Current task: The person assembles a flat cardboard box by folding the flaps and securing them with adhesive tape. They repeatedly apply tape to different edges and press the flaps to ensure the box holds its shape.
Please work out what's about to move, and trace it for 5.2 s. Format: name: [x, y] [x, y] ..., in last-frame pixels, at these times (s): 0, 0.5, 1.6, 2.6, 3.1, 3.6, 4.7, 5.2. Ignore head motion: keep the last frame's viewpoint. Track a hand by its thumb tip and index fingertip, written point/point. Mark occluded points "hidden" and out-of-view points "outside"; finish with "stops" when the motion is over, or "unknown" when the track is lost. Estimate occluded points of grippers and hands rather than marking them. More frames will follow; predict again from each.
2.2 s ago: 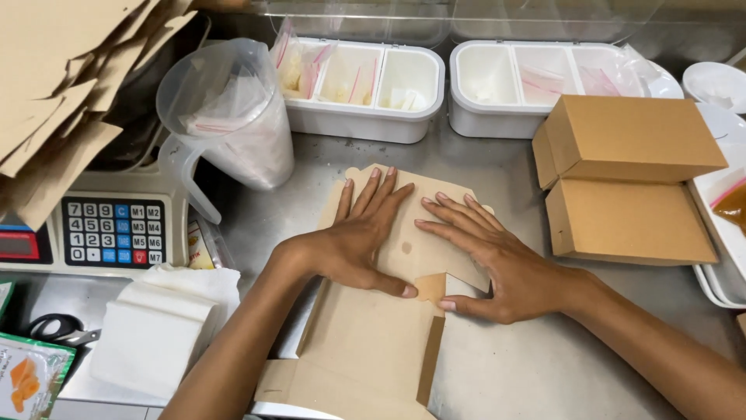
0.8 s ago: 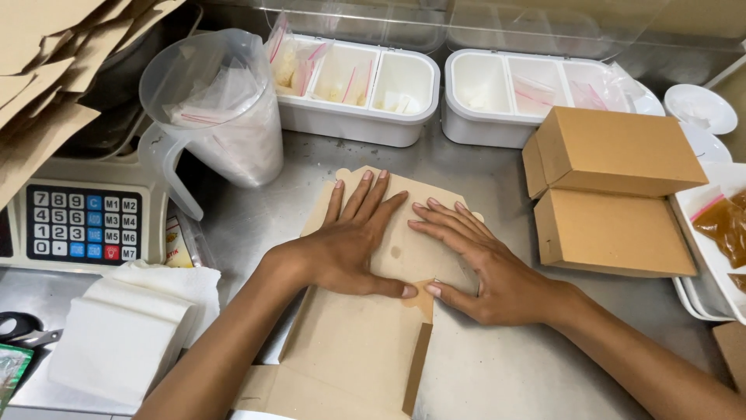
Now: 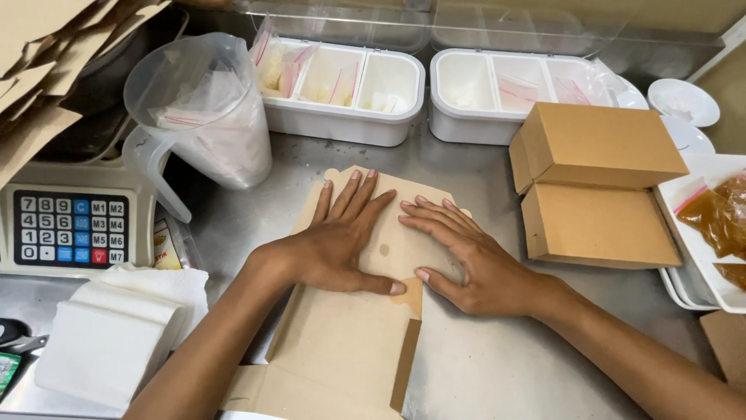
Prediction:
right hand: [417, 273]/[399, 221] [415, 308]/[395, 229] [416, 284]/[395, 227] [413, 304]/[395, 228] [414, 305]/[394, 228] [417, 283]/[398, 225] [415, 301]/[395, 229] [417, 314]/[393, 232]

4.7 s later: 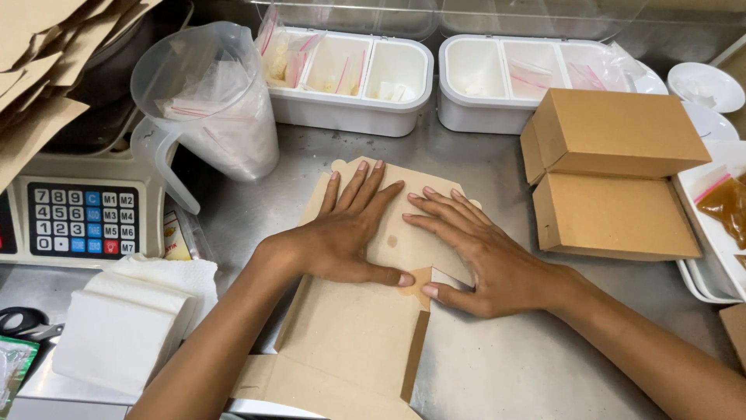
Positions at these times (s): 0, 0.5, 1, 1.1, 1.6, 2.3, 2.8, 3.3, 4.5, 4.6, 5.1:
flat brown cardboard box blank: [367, 293] [367, 292] [367, 293] [367, 293] [368, 293] [384, 296] [424, 309] [421, 318] stops
right hand: [423, 292]/[403, 219] [424, 305]/[401, 223] [424, 289]/[403, 220] [425, 287]/[404, 218] [426, 272]/[406, 216] [450, 260]/[417, 224] [470, 258]/[426, 248] [430, 303]/[391, 298] stops

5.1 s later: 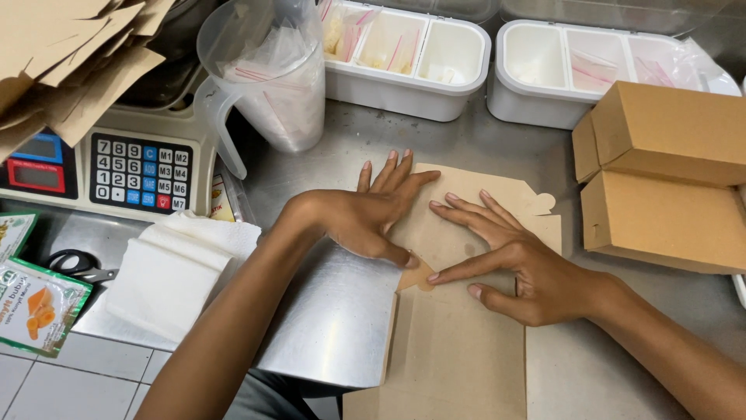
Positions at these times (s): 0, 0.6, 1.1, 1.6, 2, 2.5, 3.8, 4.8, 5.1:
left hand: [416, 270]/[435, 172] [398, 293]/[435, 174] [398, 295]/[438, 176] [402, 289]/[439, 174] [405, 282]/[437, 175] [410, 265]/[434, 172] [412, 269]/[434, 173] [407, 292]/[436, 175] [404, 294]/[435, 174]

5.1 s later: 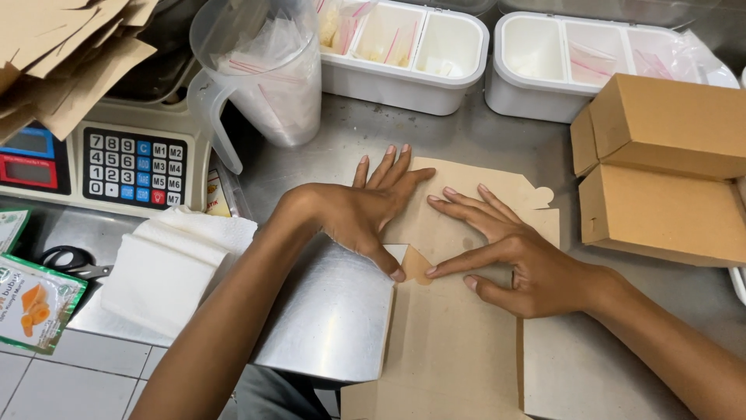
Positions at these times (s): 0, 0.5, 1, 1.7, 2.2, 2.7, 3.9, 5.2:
left hand: [401, 288]/[433, 168] [407, 268]/[431, 168] [414, 245]/[433, 170] [403, 278]/[432, 167] [409, 254]/[435, 169] [413, 248]/[436, 171] [406, 269]/[433, 169] [400, 273]/[448, 198]
right hand: [468, 276]/[429, 277] [469, 275]/[430, 276] [469, 276]/[429, 276] [467, 275]/[429, 276] [471, 275]/[430, 278] [468, 276]/[429, 277] [468, 276]/[427, 275] [507, 236]/[471, 259]

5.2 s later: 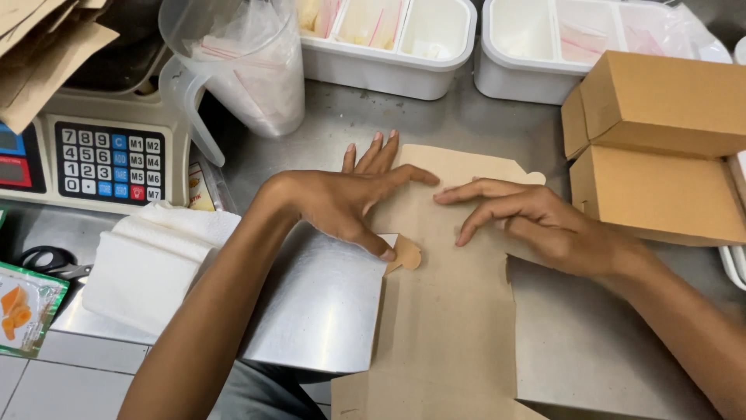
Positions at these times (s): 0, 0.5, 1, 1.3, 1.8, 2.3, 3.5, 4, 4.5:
flat brown cardboard box blank: [446, 285] [452, 292] [506, 253] [498, 133] [432, 213] [435, 246] [425, 244] [416, 237] [409, 233]
left hand: [389, 262]/[437, 185] [384, 255]/[407, 251] [368, 225]/[384, 207] [395, 173]/[400, 161] [372, 217]/[333, 213] [434, 206]/[420, 201] [503, 278]/[480, 245] [458, 210]/[443, 213] [449, 246]/[440, 244]
right hand: [496, 221]/[461, 247] [528, 271]/[516, 280] [629, 205]/[625, 204] [605, 142]/[618, 150] [495, 219]/[518, 219] [489, 254]/[547, 261] [515, 233]/[502, 258] [507, 193]/[492, 135] [490, 204]/[507, 141]

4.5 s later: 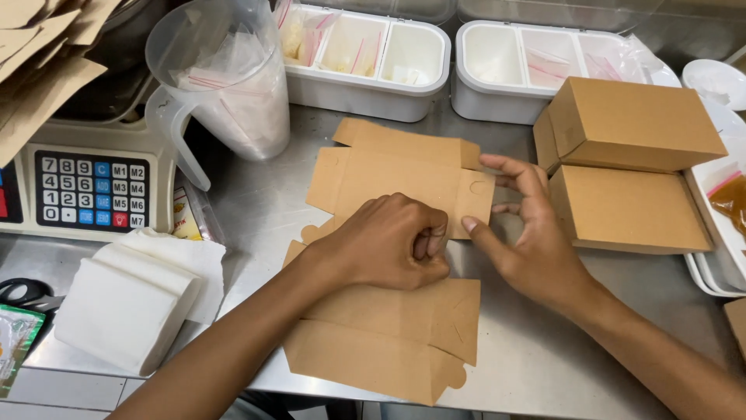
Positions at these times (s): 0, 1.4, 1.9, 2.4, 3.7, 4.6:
left hand: [432, 262]/[423, 261] [414, 252]/[419, 233] [412, 252]/[417, 235] [415, 251]/[420, 232] [412, 239]/[420, 231] [413, 239]/[420, 231]
right hand: [469, 221]/[482, 161] [438, 267]/[439, 235] [443, 248]/[441, 231] [446, 235]/[443, 226] [443, 250]/[435, 220] [455, 227]/[446, 213]

